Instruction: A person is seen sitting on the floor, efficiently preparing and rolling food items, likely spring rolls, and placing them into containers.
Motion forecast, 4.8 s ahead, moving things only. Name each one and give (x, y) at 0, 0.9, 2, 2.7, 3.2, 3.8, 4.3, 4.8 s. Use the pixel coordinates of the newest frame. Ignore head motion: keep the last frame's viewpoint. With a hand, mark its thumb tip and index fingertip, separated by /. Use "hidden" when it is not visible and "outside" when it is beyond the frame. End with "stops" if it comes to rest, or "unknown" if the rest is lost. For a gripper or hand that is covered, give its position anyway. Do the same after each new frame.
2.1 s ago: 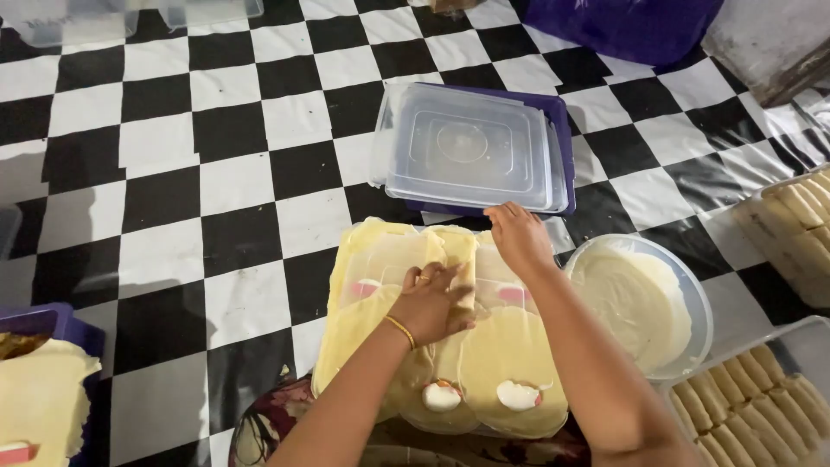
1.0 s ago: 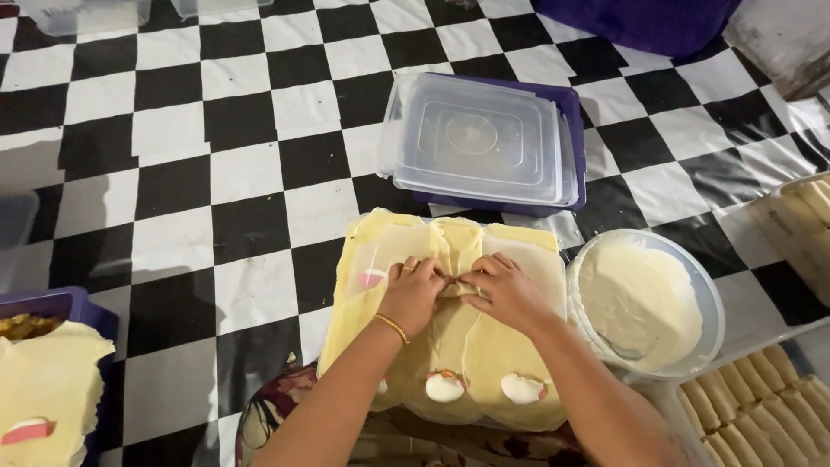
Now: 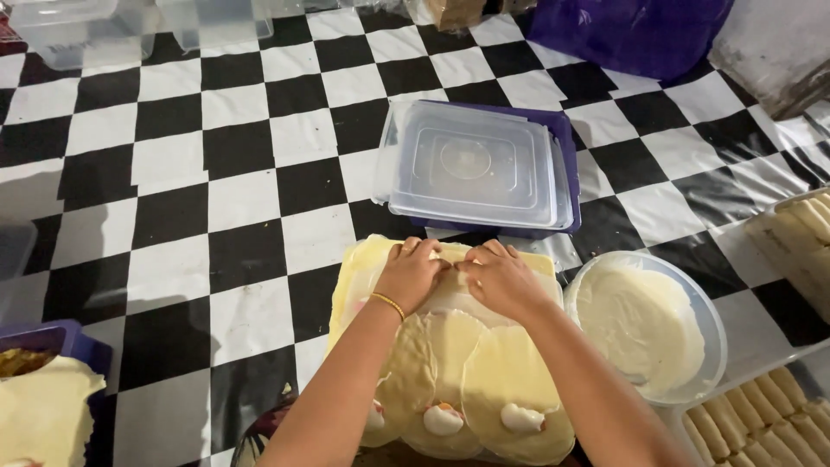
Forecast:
yellow spring roll wrapper with filling: (453, 263) (465, 235) (531, 436) outside (730, 405) hidden hidden hidden
yellow spring roll wrapper with filling: (514, 389) (514, 389) (514, 389) (514, 389) (514, 389) (514, 389) (507, 388) (504, 372)
left hand: (444, 274)/(440, 270) (449, 246)/(455, 221) (470, 377)/(539, 389) outside (449, 441)/(463, 431) (472, 458)/(472, 435) (492, 445)/(481, 438) (474, 393)/(471, 385)
right hand: (470, 282)/(465, 274) (477, 239)/(479, 223) outside/(526, 392) outside/(708, 434) (726, 416)/(736, 408) (749, 390)/(748, 367) (551, 451)/(558, 448) (529, 385)/(529, 383)

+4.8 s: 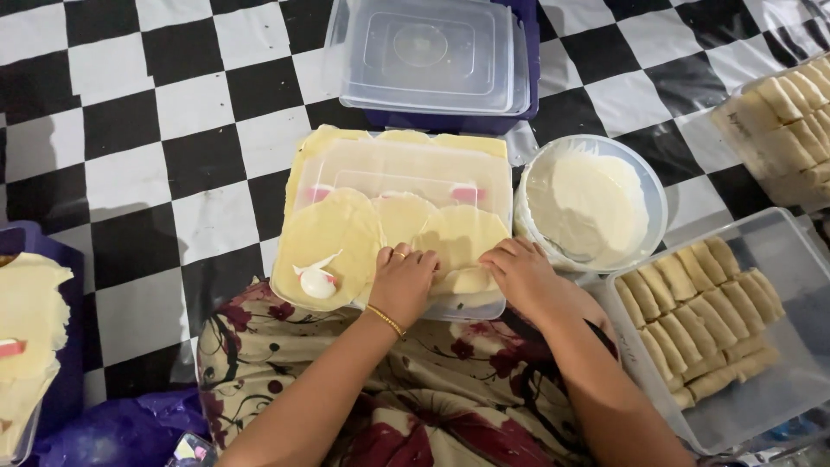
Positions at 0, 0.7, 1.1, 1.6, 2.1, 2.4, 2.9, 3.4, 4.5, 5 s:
yellow spring roll wrapper with filling: (463, 257) (468, 265) (480, 262) (480, 257) (464, 255) (466, 256) (471, 254) (474, 245) (483, 216) (487, 249)
left hand: (434, 277)/(431, 270) (431, 285)/(430, 284) (466, 302)/(468, 295) (490, 317)/(480, 273) (462, 309)/(459, 277) (461, 302)/(458, 283) (462, 268)/(449, 258) (453, 258)/(453, 251) (457, 232)/(468, 207) (454, 222)/(494, 216)
right hand: (486, 266)/(487, 265) (522, 267)/(517, 245) (523, 279)/(524, 277) (503, 274)/(508, 271) (473, 294)/(474, 277) (476, 301)/(480, 287) (489, 269)/(491, 264) (498, 255)/(495, 248) (497, 234)/(491, 213) (506, 243)/(504, 201)

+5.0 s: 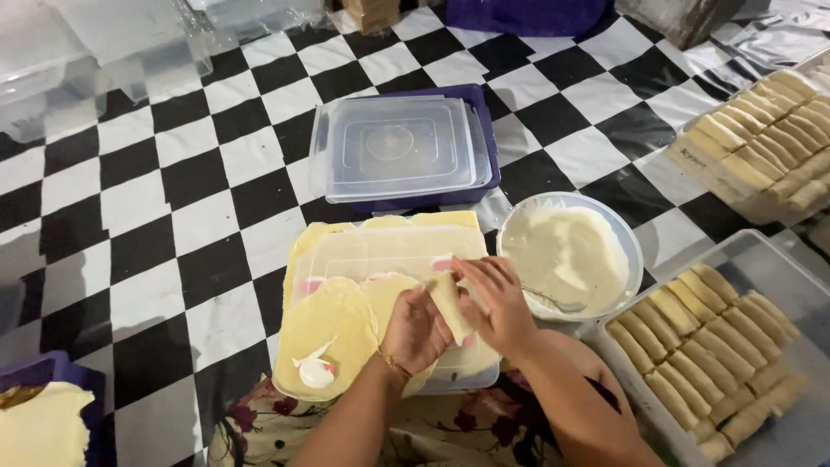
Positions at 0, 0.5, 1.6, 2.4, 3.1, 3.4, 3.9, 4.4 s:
yellow spring roll wrapper with filling: (449, 306) (450, 304) (679, 302) hidden hidden hidden hidden hidden
yellow spring roll wrapper with filling: (324, 340) (324, 340) (324, 340) (330, 333) (341, 313) stops
left hand: (417, 286)/(455, 274) (396, 284)/(457, 276) (330, 353)/(339, 335) (292, 341)/(289, 328) (316, 360)/(312, 361) (325, 335)/(321, 333) (297, 358)/(299, 341) (312, 348)/(318, 338)
right hand: (459, 299)/(451, 262) (438, 334)/(451, 272) (683, 317)/(686, 295) (680, 266)/(692, 250) (365, 359)/(362, 357) (378, 330)/(375, 326) (337, 350)/(328, 342) (345, 357)/(325, 348)

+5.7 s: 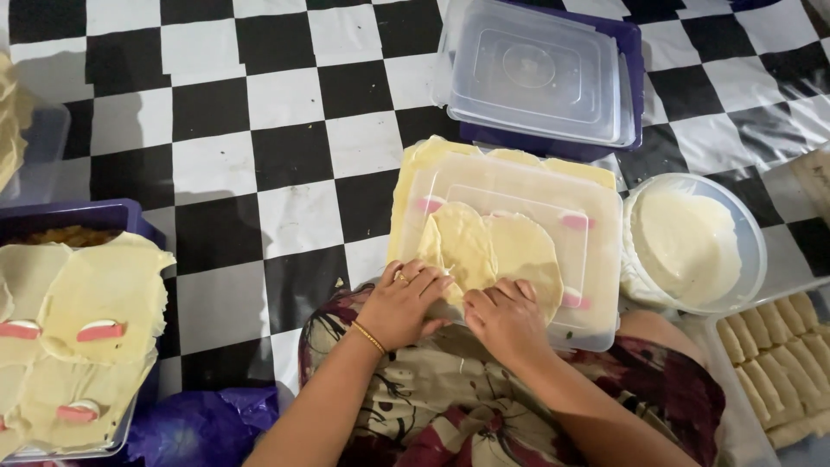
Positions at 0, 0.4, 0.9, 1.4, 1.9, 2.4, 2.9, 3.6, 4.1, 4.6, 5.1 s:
yellow spring roll wrapper with filling: (458, 253) (450, 251) (452, 250) (452, 248) (453, 249) (454, 244) (453, 245) (454, 246) (456, 246) (453, 233) (457, 229)
left hand: (444, 321)/(449, 280) (432, 306)/(428, 260) (435, 310)/(446, 270) (438, 314)/(453, 285) (423, 291)/(429, 273) (439, 256)/(434, 235) (435, 279)/(427, 227) (439, 282)/(437, 258) (429, 276)/(437, 256) (440, 234)/(442, 215) (453, 233)/(450, 219)
right hand: (472, 301)/(470, 300) (451, 298)/(447, 299) (466, 270)/(475, 259) (476, 251)/(486, 243) (448, 300)/(451, 284) (465, 270)/(469, 269) (470, 280)/(481, 250) (479, 257)/(479, 246) (454, 291)/(454, 264) (474, 249)/(463, 239) (480, 244)/(477, 232)

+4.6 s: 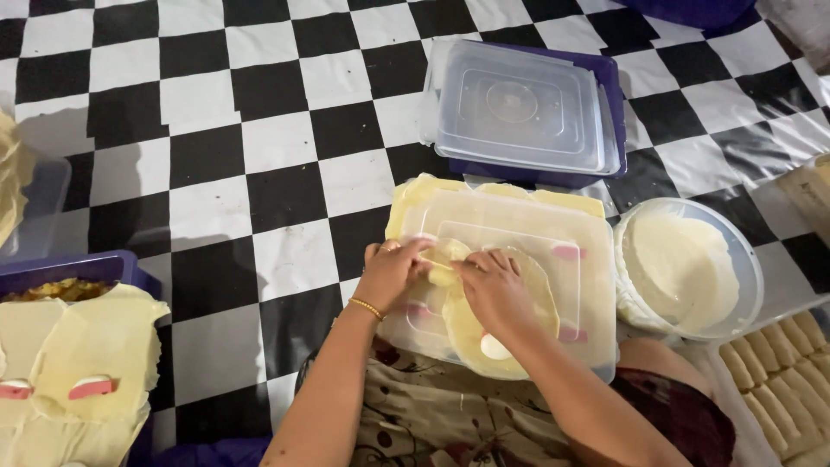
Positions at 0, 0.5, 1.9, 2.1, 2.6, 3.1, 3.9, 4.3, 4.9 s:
yellow spring roll wrapper with filling: (444, 265) (448, 260) (536, 344) (551, 334) (705, 367) (766, 344) hidden hidden hidden
yellow spring roll wrapper with filling: (512, 311) (512, 311) (512, 311) (512, 311) (512, 311) (512, 311) (512, 311) (493, 335) (487, 310)
left hand: (432, 266)/(432, 246) (444, 264)/(441, 250) (481, 307)/(545, 306) (506, 327)/(564, 312) (500, 367)/(508, 336) (375, 316)/(386, 298) (428, 346)/(425, 331) (446, 396)/(449, 374) (458, 337)/(452, 333)
right hand: (465, 280)/(454, 271) (471, 275)/(468, 262) (535, 392)/(567, 307) (544, 370)/(567, 308) (710, 371)/(700, 349) (760, 358)/(771, 346) outside (512, 413)/(515, 388) (507, 337)/(505, 333)

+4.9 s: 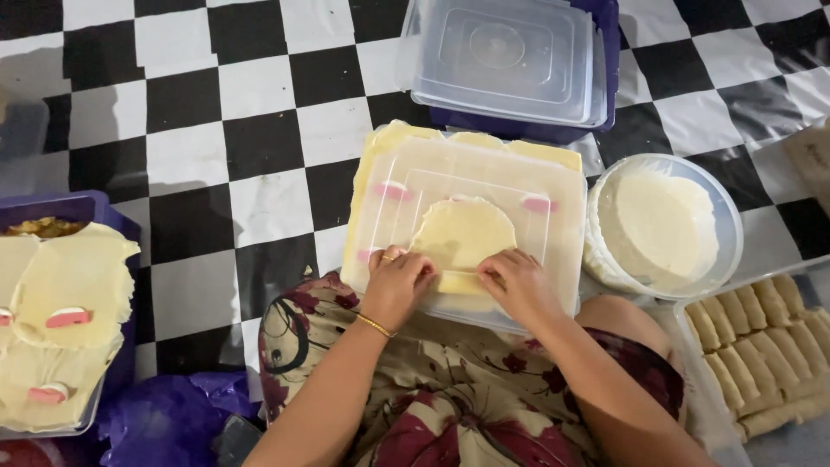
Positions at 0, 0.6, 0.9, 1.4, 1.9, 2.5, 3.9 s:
yellow spring roll wrapper with filling: (462, 246) (465, 249) (469, 254) (479, 254) (471, 246) stops
left hand: (436, 276)/(430, 272) (412, 296)/(411, 281) (429, 295)/(432, 288) (452, 309)/(459, 295) (454, 310)/(459, 290) (466, 320)/(477, 280) (468, 327)/(484, 292)
right hand: (484, 277)/(482, 273) (447, 300)/(435, 283) (496, 310)/(490, 281) (500, 294)/(501, 292) (475, 300)/(473, 302) (492, 280)/(484, 264) (499, 230)/(508, 232)

